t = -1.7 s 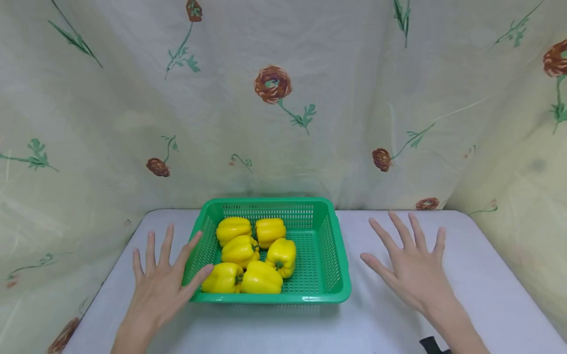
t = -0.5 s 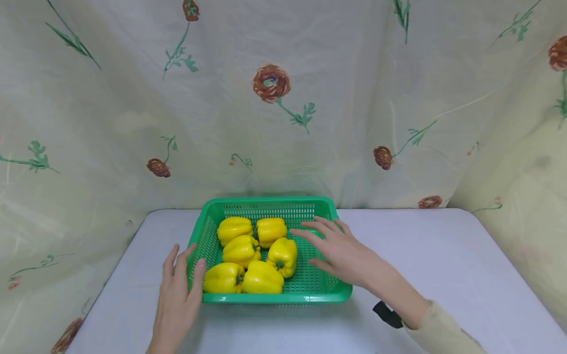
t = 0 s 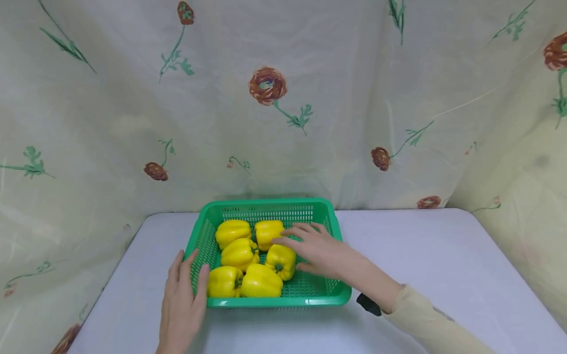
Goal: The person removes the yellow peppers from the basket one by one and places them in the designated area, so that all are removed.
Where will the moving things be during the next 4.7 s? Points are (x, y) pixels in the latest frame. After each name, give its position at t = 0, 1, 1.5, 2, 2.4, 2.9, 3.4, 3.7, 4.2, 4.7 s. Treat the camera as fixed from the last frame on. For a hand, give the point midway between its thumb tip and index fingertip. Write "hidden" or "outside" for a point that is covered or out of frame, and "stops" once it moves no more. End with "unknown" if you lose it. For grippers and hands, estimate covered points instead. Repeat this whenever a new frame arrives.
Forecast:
yellow bell pepper: (281, 262) (282, 264) (283, 262) (291, 262) (297, 258) (312, 247) (322, 236) (333, 230) (356, 221) (356, 223)
right hand: (291, 249) (289, 248) (289, 253) (294, 255) (297, 252) (313, 242) (321, 229) (333, 220) (355, 209) (355, 210)

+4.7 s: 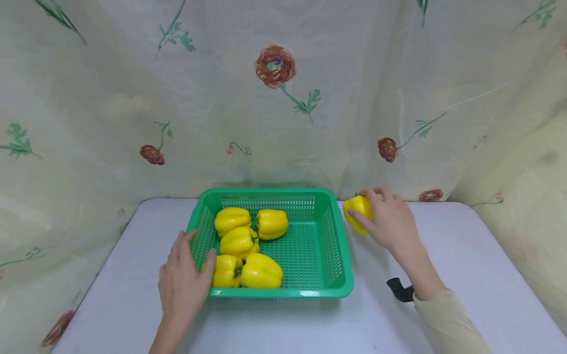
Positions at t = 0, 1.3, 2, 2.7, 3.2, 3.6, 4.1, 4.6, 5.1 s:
yellow bell pepper: (360, 214) (355, 221) (352, 221) stops
right hand: (358, 201) (348, 208) (348, 206) (347, 209) (344, 218) (346, 215) (346, 213) stops

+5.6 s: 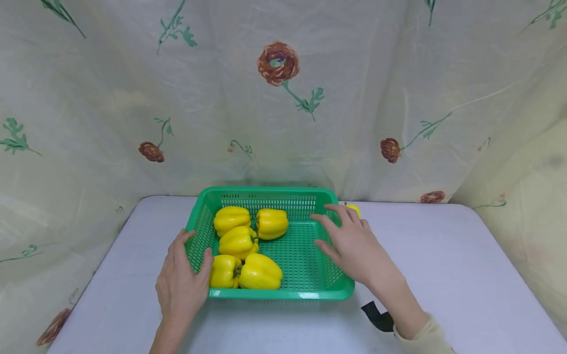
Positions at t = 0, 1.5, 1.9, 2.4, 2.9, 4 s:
yellow bell pepper: (260, 272) (260, 272) (260, 272) (260, 271) (262, 271) (283, 252)
right hand: (318, 226) (266, 263) (265, 268) (263, 272) (265, 272) (282, 253)

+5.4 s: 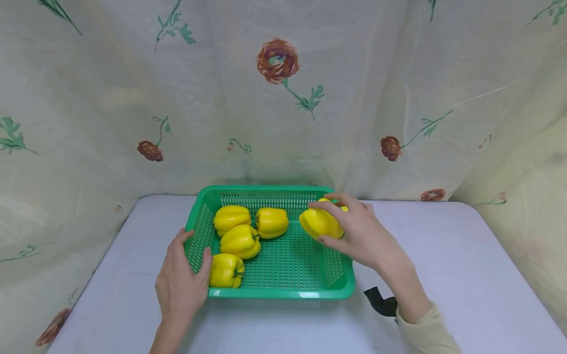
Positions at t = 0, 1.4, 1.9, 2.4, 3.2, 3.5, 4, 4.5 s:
yellow bell pepper: (322, 221) (374, 203) (379, 209) (378, 217) stops
right hand: (319, 220) (365, 199) (371, 204) (370, 208) stops

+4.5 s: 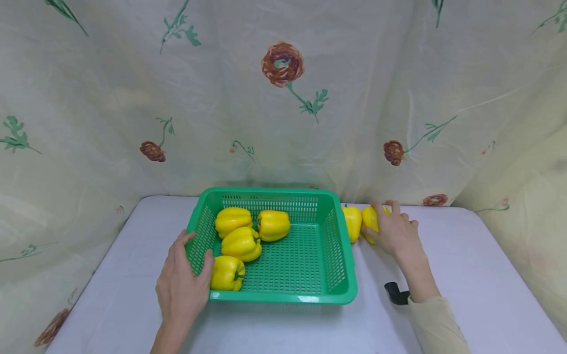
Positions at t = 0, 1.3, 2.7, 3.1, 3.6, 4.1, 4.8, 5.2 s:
right hand: (368, 213) (360, 209) (299, 204) (284, 206) (273, 212) (270, 220) stops

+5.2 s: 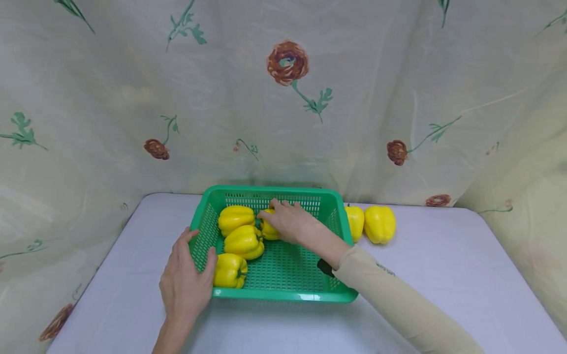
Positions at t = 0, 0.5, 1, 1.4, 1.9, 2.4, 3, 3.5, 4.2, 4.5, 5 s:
yellow bell pepper: (276, 224) (277, 225) (277, 225) (278, 226) (279, 228) (283, 232) (287, 235) (295, 226) (317, 210) (335, 206) (363, 208)
right hand: (274, 219) (277, 221) (277, 224) (278, 226) (278, 225) (280, 231) (286, 234) (294, 225) (317, 210) (333, 203) (359, 204)

